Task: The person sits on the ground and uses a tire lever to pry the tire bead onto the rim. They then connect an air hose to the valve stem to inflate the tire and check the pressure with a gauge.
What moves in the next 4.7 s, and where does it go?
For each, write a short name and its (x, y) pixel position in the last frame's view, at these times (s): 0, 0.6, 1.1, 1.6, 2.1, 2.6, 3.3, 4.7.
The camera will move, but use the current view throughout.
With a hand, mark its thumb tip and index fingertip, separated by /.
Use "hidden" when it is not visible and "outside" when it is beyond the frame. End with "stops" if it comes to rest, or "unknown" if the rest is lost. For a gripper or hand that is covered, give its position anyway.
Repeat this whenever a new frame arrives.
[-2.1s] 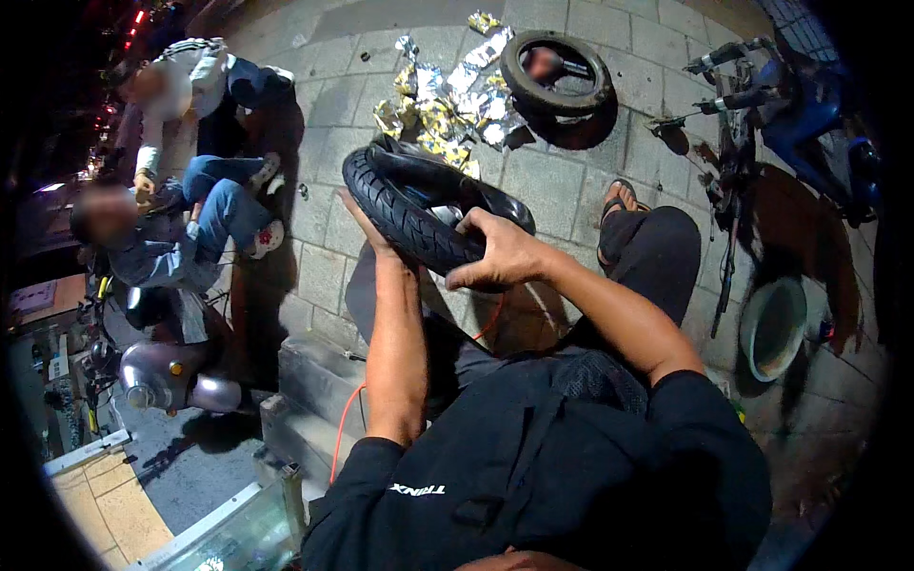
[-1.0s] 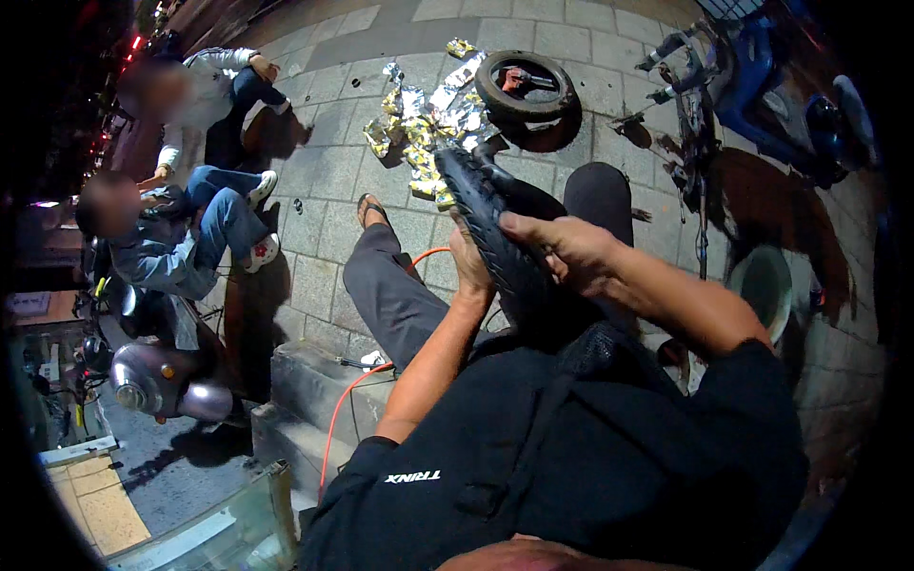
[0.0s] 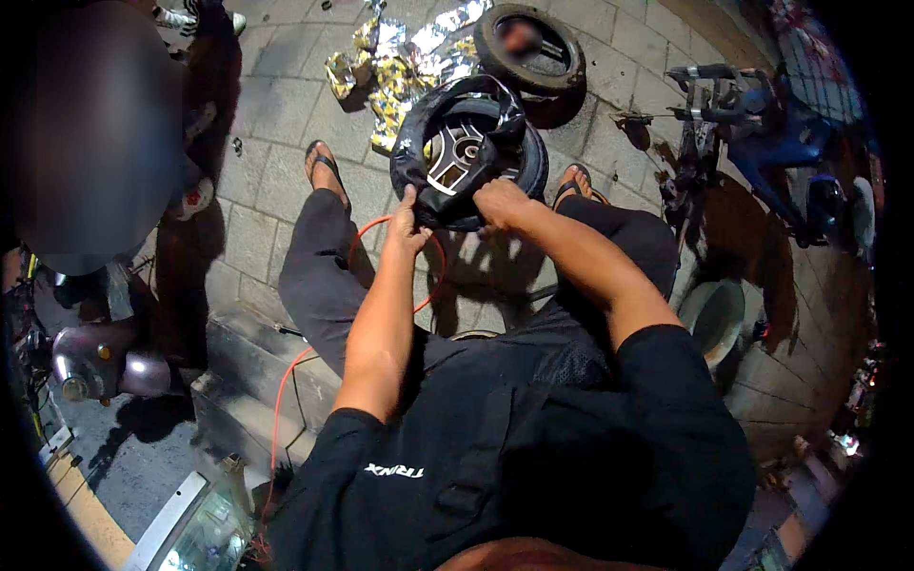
spoked wheel with black tire: (470, 154) (469, 174) (487, 174) (491, 172) (483, 180) (490, 179) stops
black rubber inner tube: (426, 121) (425, 154) (450, 139) (450, 150) (440, 162) (447, 166) (444, 171) (471, 156)
long flat metal tire lever: hidden hidden hidden hidden (658, 275) (785, 218) (592, 214) (571, 245)
left hand: (408, 190)/(427, 197) (445, 210)/(436, 230) (462, 226)/(448, 219) (487, 233)/(489, 209) (481, 231)/(482, 208) (449, 272)/(443, 257) (500, 240)/(483, 213) (467, 172)/(451, 137)
right hand: (488, 234)/(490, 211) (589, 145)/(593, 132) (588, 319)/(594, 327) (595, 325)/(599, 334) (638, 268)/(638, 277) (785, 216)/(764, 206) (580, 196)/(579, 211) (560, 223)/(563, 233)

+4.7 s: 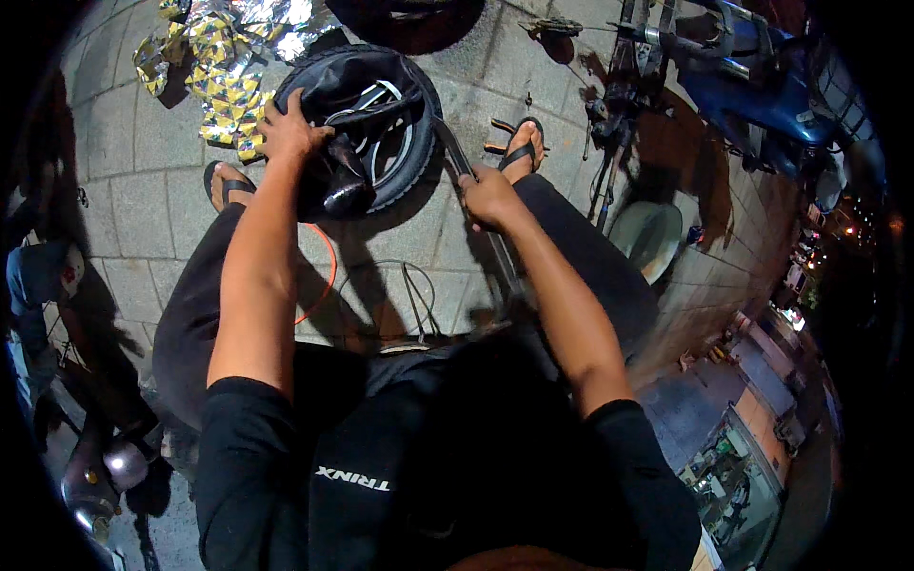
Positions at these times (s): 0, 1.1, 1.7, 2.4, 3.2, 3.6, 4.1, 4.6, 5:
spoked wheel with black tire: (360, 131) (360, 125) (357, 126) (355, 131) (353, 138) (351, 133) (353, 135) (346, 144) (360, 113)
black rubber inner tube: (328, 107) (322, 103) (325, 100) (348, 111) (369, 162) (373, 158) (372, 164) (303, 143) (299, 123)
long flat metal tire lever: (478, 203) (369, 187) (427, 199) (457, 218) (476, 171) (462, 150) (476, 133) stops
left hand: (327, 131)/(298, 90) (332, 137)/(298, 101) (333, 138)/(297, 100) (392, 101)/(395, 73) (368, 112)/(367, 94) (372, 112)/(369, 96) (368, 116)/(374, 99) (371, 134)/(353, 119) (386, 176)/(383, 163)
right hand: (461, 178)/(465, 187) (376, 159)/(368, 171) (404, 169)/(413, 181) (469, 199)/(446, 211) (485, 186)/(493, 161) (442, 138)/(465, 109) (403, 107)/(419, 73) (406, 141)/(443, 121) (400, 168)/(401, 178)

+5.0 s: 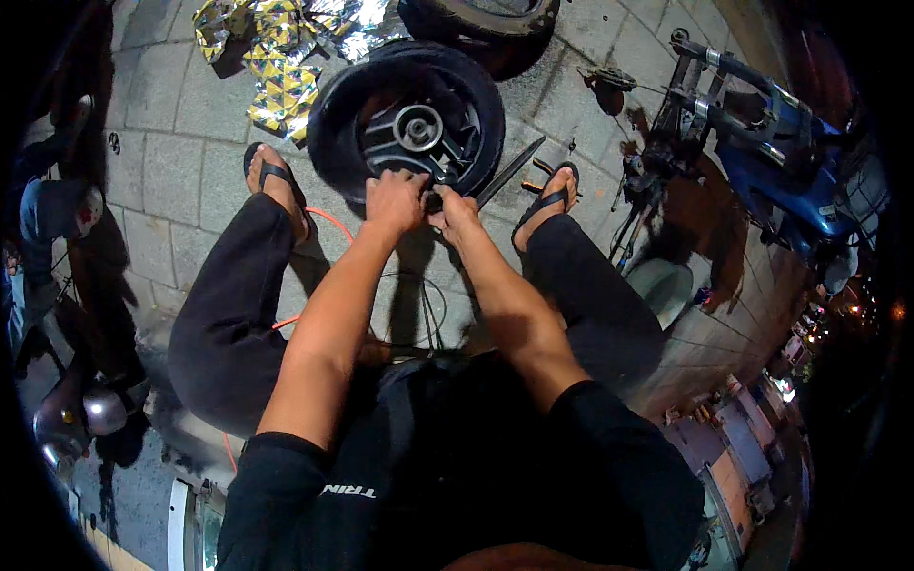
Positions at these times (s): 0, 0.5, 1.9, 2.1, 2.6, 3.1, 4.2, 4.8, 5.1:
spoked wheel with black tire: (408, 127) (414, 124) (419, 133) (421, 135) (419, 138) (422, 143) (420, 147) (435, 151) (428, 154)
black rubber inner tube: (348, 126) (365, 101) (371, 98) (372, 100) (357, 98) (365, 119) (372, 126) (382, 123) (377, 129)
left hand: (423, 194)/(422, 180) (377, 173)/(333, 177) (368, 179)/(334, 181) (393, 192)/(353, 195) (356, 153)/(326, 150) (373, 173)/(345, 185) (387, 196)/(362, 207) (363, 203)/(353, 208) (360, 175)/(324, 164)
right hand: (436, 187)/(435, 196) (402, 180)/(404, 170) (368, 144)/(373, 147) (365, 163)/(366, 176) (368, 183)/(380, 174) (371, 174)/(381, 195) (366, 182)/(367, 194) (380, 183)/(386, 178) (391, 194)/(397, 182)

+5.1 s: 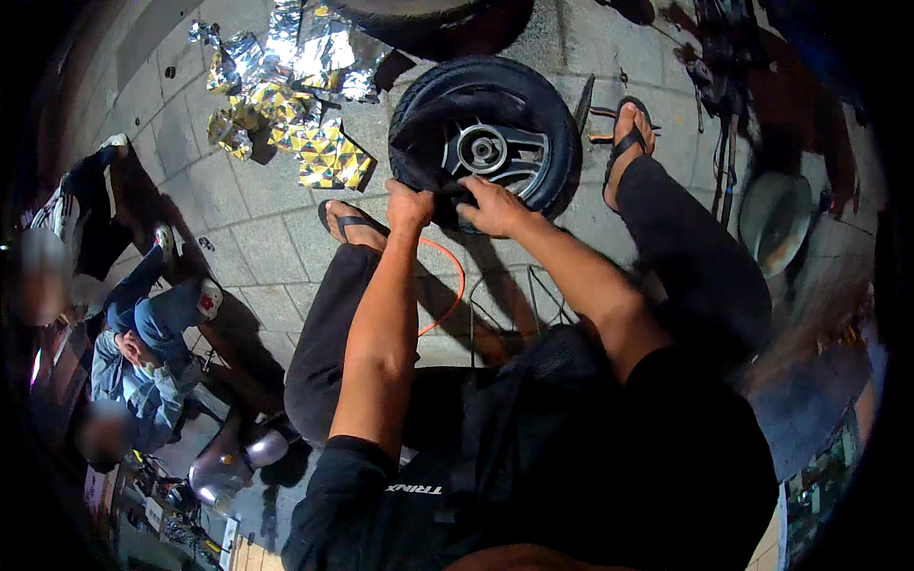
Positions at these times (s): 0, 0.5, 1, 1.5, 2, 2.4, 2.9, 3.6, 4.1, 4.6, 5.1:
spoked wheel with black tire: (486, 146) (487, 146) (486, 146) (485, 155) (480, 157) (485, 156) (494, 163) (484, 154) stops
black rubber inner tube: (424, 143) (434, 153) (435, 144) (442, 148) (437, 145) (442, 149) (456, 164) hidden hidden hidden hidden
left hand: (430, 189)/(396, 190) (456, 204)/(426, 212) (453, 201)/(419, 211) (462, 210)/(433, 221) (467, 215)/(456, 226) (412, 184)/(392, 181) (435, 184)/(401, 171) (442, 208)/(395, 194) (454, 207)/(423, 197) (450, 206)/(421, 198) (447, 210)/(400, 206)
right hand: (460, 201)/(464, 186) (464, 210)/(474, 208) (438, 190)/(452, 180) (432, 197)/(431, 210) (438, 218)/(464, 219) (449, 210)/(470, 200) (449, 141)/(469, 134) (432, 186)/(417, 180) (452, 204)/(436, 198) (445, 205)/(441, 192) (470, 220)/(459, 219)

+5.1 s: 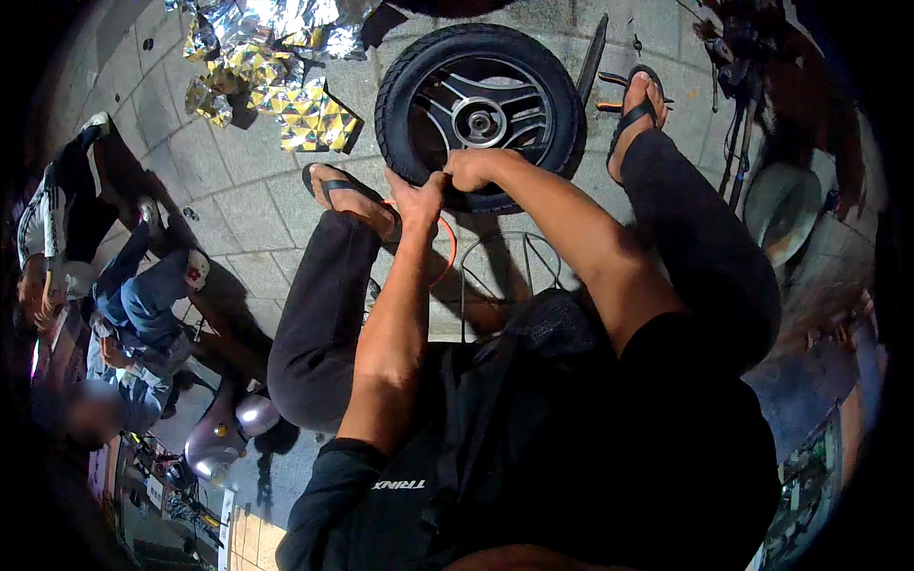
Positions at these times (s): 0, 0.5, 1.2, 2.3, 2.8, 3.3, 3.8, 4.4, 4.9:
spoked wheel with black tire: (480, 118) (479, 119) (504, 133) (505, 131) (507, 130) (498, 135) (486, 136) (479, 140) (479, 143)
long flat metal tire lever: (590, 66) (590, 66) (590, 66) (590, 66) (590, 66) (590, 66) (590, 66) (590, 66) (582, 120)
left hand: (439, 174)/(389, 170) (459, 179)/(428, 192) (471, 192)/(431, 206) (466, 181)/(423, 189) (472, 179)/(432, 172) (453, 165)/(415, 169) (432, 158)/(401, 163) (416, 161)/(398, 168) (418, 158)/(391, 156)
right hand: (463, 185)/(451, 184) (492, 197)/(495, 189) (508, 216)/(505, 203) (537, 203)/(536, 197) (563, 202)/(559, 196) (537, 99)/(542, 76) (535, 101)/(557, 79) (607, 87)/(625, 97) (585, 116)/(603, 116)

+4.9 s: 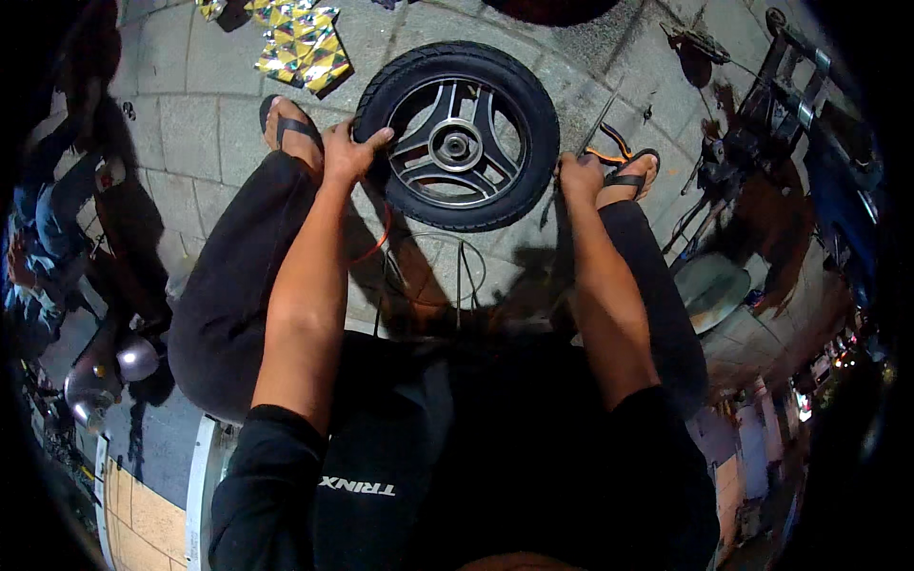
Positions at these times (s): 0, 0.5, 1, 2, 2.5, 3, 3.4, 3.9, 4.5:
long flat metal tire lever: (577, 160) (332, 302) (255, 228) (265, 193) (243, 161) (269, 148) (351, 217) (320, 254) (329, 254)
left hand: (391, 131)/(361, 119) (398, 125)/(359, 112) (399, 125)/(368, 111) (394, 121)/(375, 122) (399, 111)/(368, 122) (406, 118)/(373, 117) (411, 113)/(375, 105) stops
right hand: (564, 152)/(579, 159) (513, 209)/(525, 171) (480, 179)/(464, 140) (440, 112)/(448, 92) (457, 94)/(458, 80) (481, 102)/(469, 84) (521, 195)/(536, 196) (475, 199)/(466, 218) (477, 198)/(466, 214)

